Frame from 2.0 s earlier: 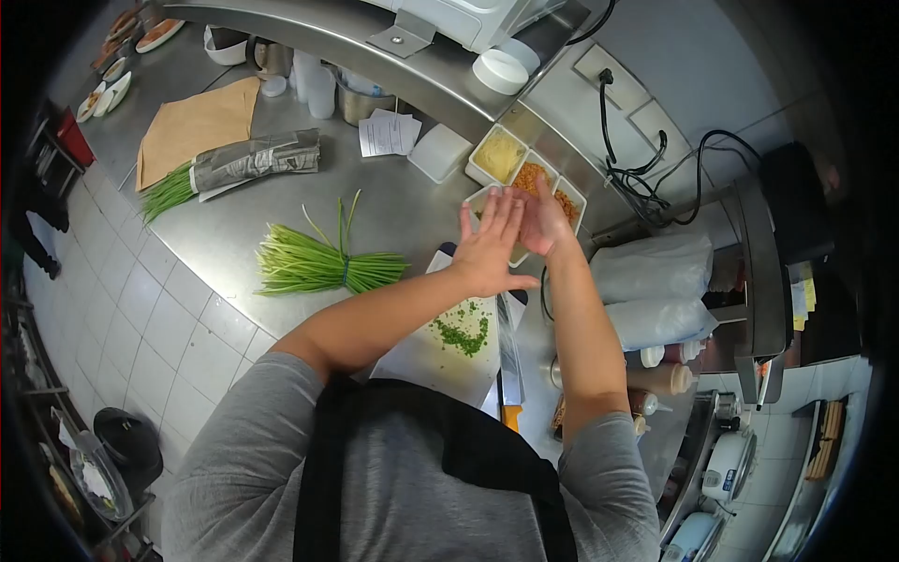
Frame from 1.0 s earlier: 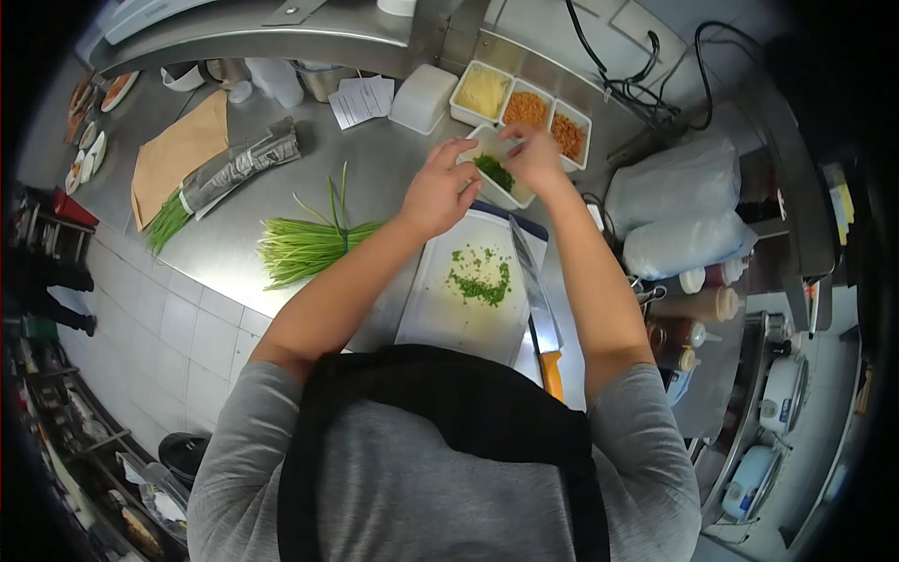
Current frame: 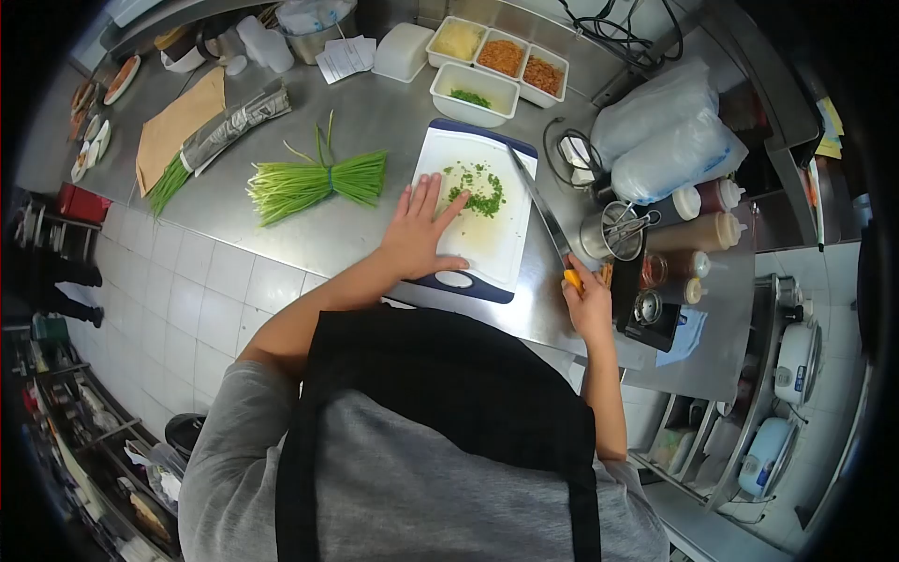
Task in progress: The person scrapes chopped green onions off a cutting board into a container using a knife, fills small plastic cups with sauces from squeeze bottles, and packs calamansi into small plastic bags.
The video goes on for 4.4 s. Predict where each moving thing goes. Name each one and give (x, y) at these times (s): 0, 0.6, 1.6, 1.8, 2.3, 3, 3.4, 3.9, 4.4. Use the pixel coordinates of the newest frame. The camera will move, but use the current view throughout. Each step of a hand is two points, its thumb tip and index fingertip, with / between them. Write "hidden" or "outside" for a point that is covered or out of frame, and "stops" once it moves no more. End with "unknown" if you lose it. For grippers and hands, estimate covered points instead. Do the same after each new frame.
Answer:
chef's knife with orange handle: (553, 232) (531, 232) (537, 236) (552, 227) (550, 222) (523, 249) (523, 287) (485, 275) (506, 321)
white rectangular container of green onions: (473, 96) (473, 96) (473, 96) (473, 96) (472, 97) (392, 106) stops
left hand: (462, 264)/(466, 192) (498, 262)/(494, 193) (468, 252)/(440, 196) (476, 226)/(471, 186) (447, 105)/(456, 101) (436, 134)/(431, 101) (462, 272)/(462, 199) (461, 276)/(490, 238) (446, 231)/(475, 191)
right hand: (567, 286)/(572, 258) (559, 284)/(557, 256) (564, 286)/(563, 259) (572, 277)/(572, 250) (567, 273)/(570, 247) (536, 306)/(543, 278) (520, 342)/(532, 317) (475, 342)/(494, 310) (497, 394)/(516, 368)

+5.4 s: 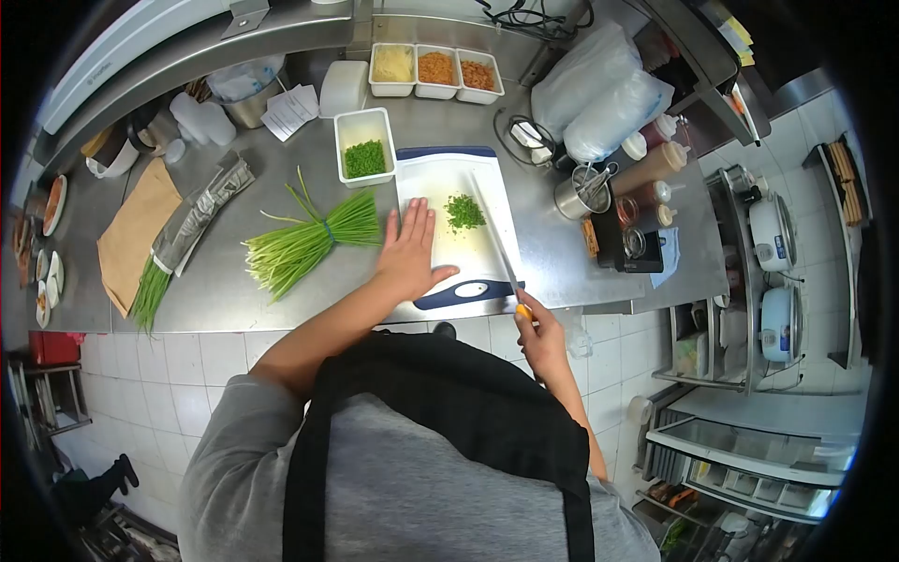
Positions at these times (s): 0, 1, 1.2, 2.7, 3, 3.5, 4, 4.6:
chef's knife with orange handle: (506, 267) (511, 292) (493, 284) (464, 285) (462, 278) (459, 254) (400, 209) (385, 213)
pile of chopped green onions: (464, 212) (468, 214) (479, 221) hidden hidden (460, 170) (370, 151) (364, 142)
left hand: (454, 268)/(430, 210) (469, 205)/(465, 171) (483, 203)/(472, 171) (478, 189)/(475, 168) (470, 181)/(471, 166) (446, 141)/(450, 128) (344, 92)/(347, 87) (310, 94)/(320, 90)
right hand: (520, 315)/(521, 292) (524, 333)/(515, 313) (508, 324)/(503, 303) (475, 312)/(475, 290) (470, 307)/(471, 284) (466, 288)/(468, 261) (405, 240)/(403, 210) (413, 236)/(404, 216)

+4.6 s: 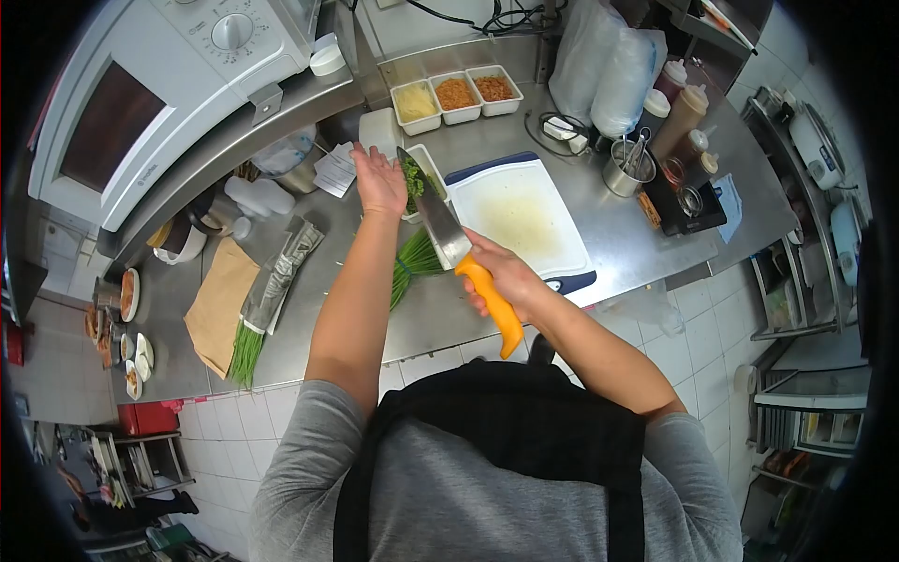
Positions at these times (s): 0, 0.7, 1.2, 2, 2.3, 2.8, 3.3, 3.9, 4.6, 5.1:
chef's knife with orange handle: (447, 236) (457, 230) (474, 242) (610, 272) (606, 243) (583, 243) (618, 257) (573, 262) (551, 297) (564, 312)
left hand: (348, 150)/(357, 144) (424, 219)/(439, 196) (417, 197)/(425, 180) (408, 186)/(421, 179) (414, 170)/(420, 160) (494, 212)/(509, 178) (512, 241)/(501, 212) (503, 283)/(464, 243) (508, 277)/(471, 236) (521, 278)/(488, 236)
right hand: (476, 250)/(465, 234) (485, 231)/(465, 223) (505, 239)/(484, 238) (641, 296)/(626, 272) (629, 282)/(621, 250) (629, 279)/(613, 252) (650, 300)/(641, 271) (603, 312)/(596, 280) (581, 351)/(577, 322) (595, 348)/(585, 334)

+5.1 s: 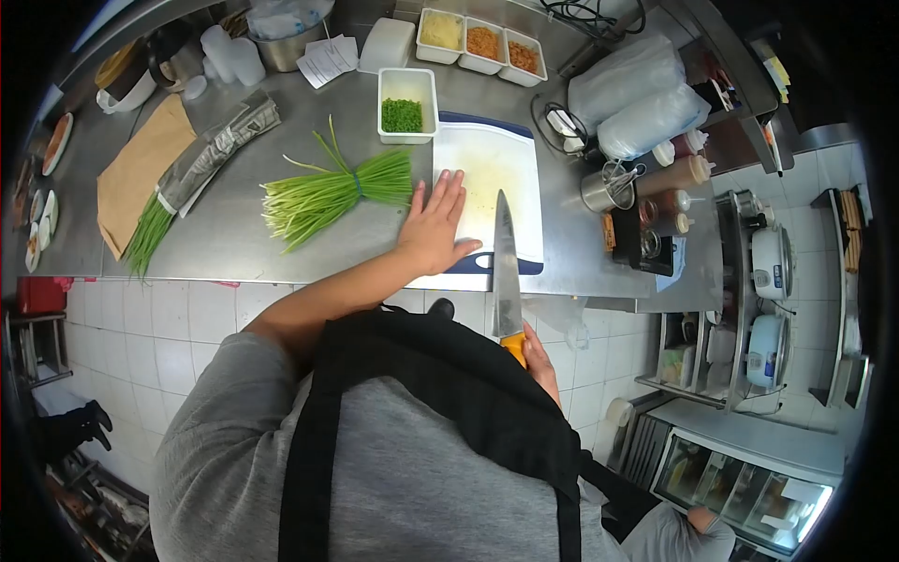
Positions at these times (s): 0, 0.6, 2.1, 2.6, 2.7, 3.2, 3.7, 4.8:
chef's knife with orange handle: (507, 292) (482, 292) (529, 252) (550, 225) (551, 221) (514, 178) (495, 157) (496, 166)
left hand: (476, 243)/(460, 188) (469, 240)/(448, 183) (392, 108)/(411, 82) (405, 111)/(420, 84) (404, 106)/(414, 84) (441, 125)/(443, 99) (500, 229)/(504, 192) (531, 252)/(521, 229)
right hand: (529, 339)/(518, 321) (514, 330)/(499, 314) (551, 307)/(548, 281) (569, 286)/(574, 258) (573, 282)/(576, 253) (547, 240)/(544, 202) (531, 214)/(530, 182) (696, 199)/(695, 190)

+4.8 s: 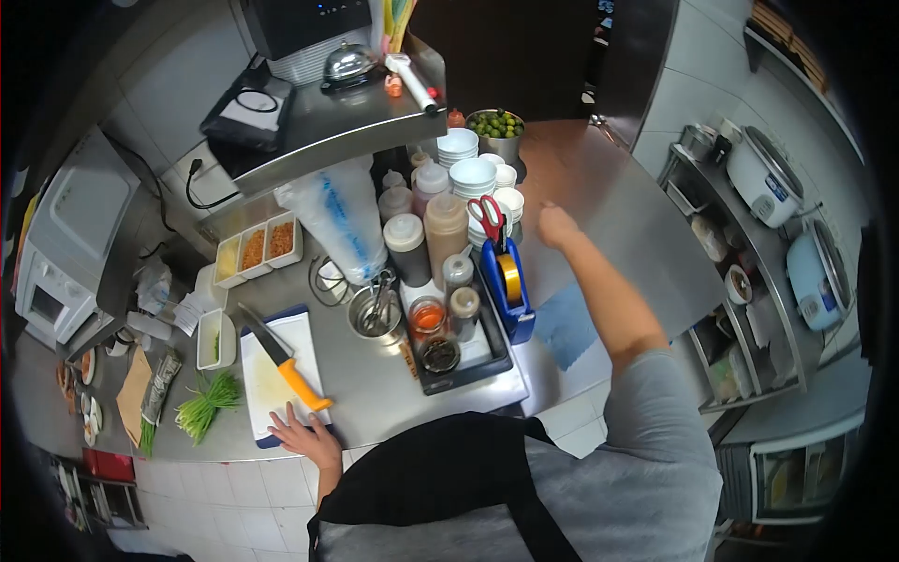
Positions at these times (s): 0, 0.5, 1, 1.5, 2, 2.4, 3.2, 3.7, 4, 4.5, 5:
small white sauce cup: (508, 201) (511, 191) (531, 197) stops
small squeeze bottle of brown sauce: hidden hidden hidden hidden hidden hidden (584, 168) (578, 199) (561, 203) (555, 193) (556, 192)
right hand: (540, 224)/(540, 211) (517, 199)/(514, 193) (536, 208)/(532, 203) (464, 147)/(454, 131) (427, 159)/(418, 150) (401, 181)/(389, 168) (574, 173)/(584, 157) (565, 213)/(577, 196) (572, 217)/(571, 197) (571, 184)/(566, 181) (572, 182)/(568, 181)

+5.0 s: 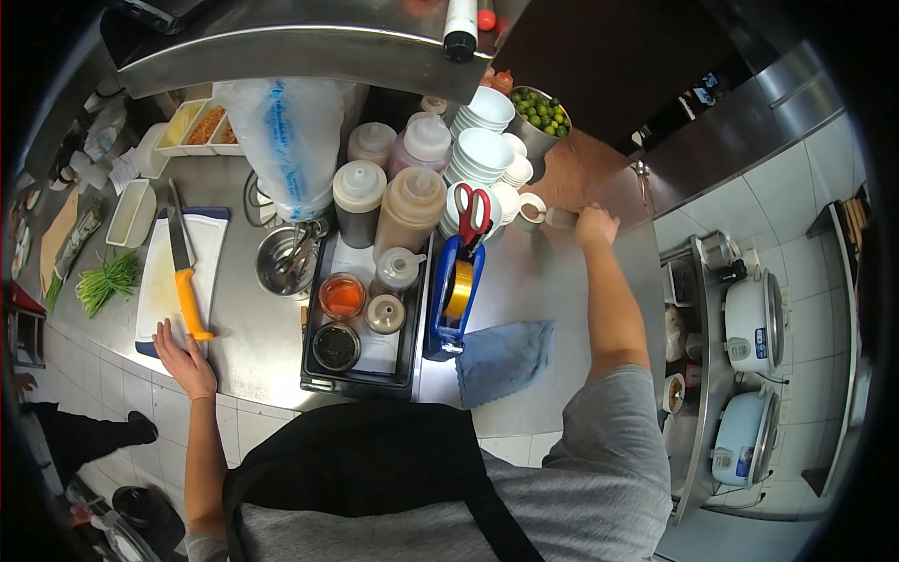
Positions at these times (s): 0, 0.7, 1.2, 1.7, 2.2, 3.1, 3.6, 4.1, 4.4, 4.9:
small squeeze bottle of brown sauce: (563, 219) (558, 242) (521, 245) (512, 250) stops
large squeeze bottle of dark red sauce: (423, 143) (423, 143) (423, 143) (422, 149) (452, 132) hidden hidden hidden hidden (393, 95)
small squeeze bottle of yellowish sauce: (434, 105) (434, 105) (434, 105) (434, 105) (434, 105) (411, 144) (420, 148) stops
large squeeze bottle of tan sauce: (410, 211) (410, 211) (410, 211) (410, 211) (410, 211) (410, 211) (410, 211) (410, 211) (410, 211) (394, 225)
right hand: (586, 221)/(582, 216) (548, 246)/(556, 233) (504, 260)/(534, 227) (445, 190)/(412, 121) (503, 102)/(520, 47) (368, 106)/(380, 68) (454, 95)/(457, 66) (437, 122)/(423, 99) (433, 123)/(427, 95) (445, 123)/(434, 88)

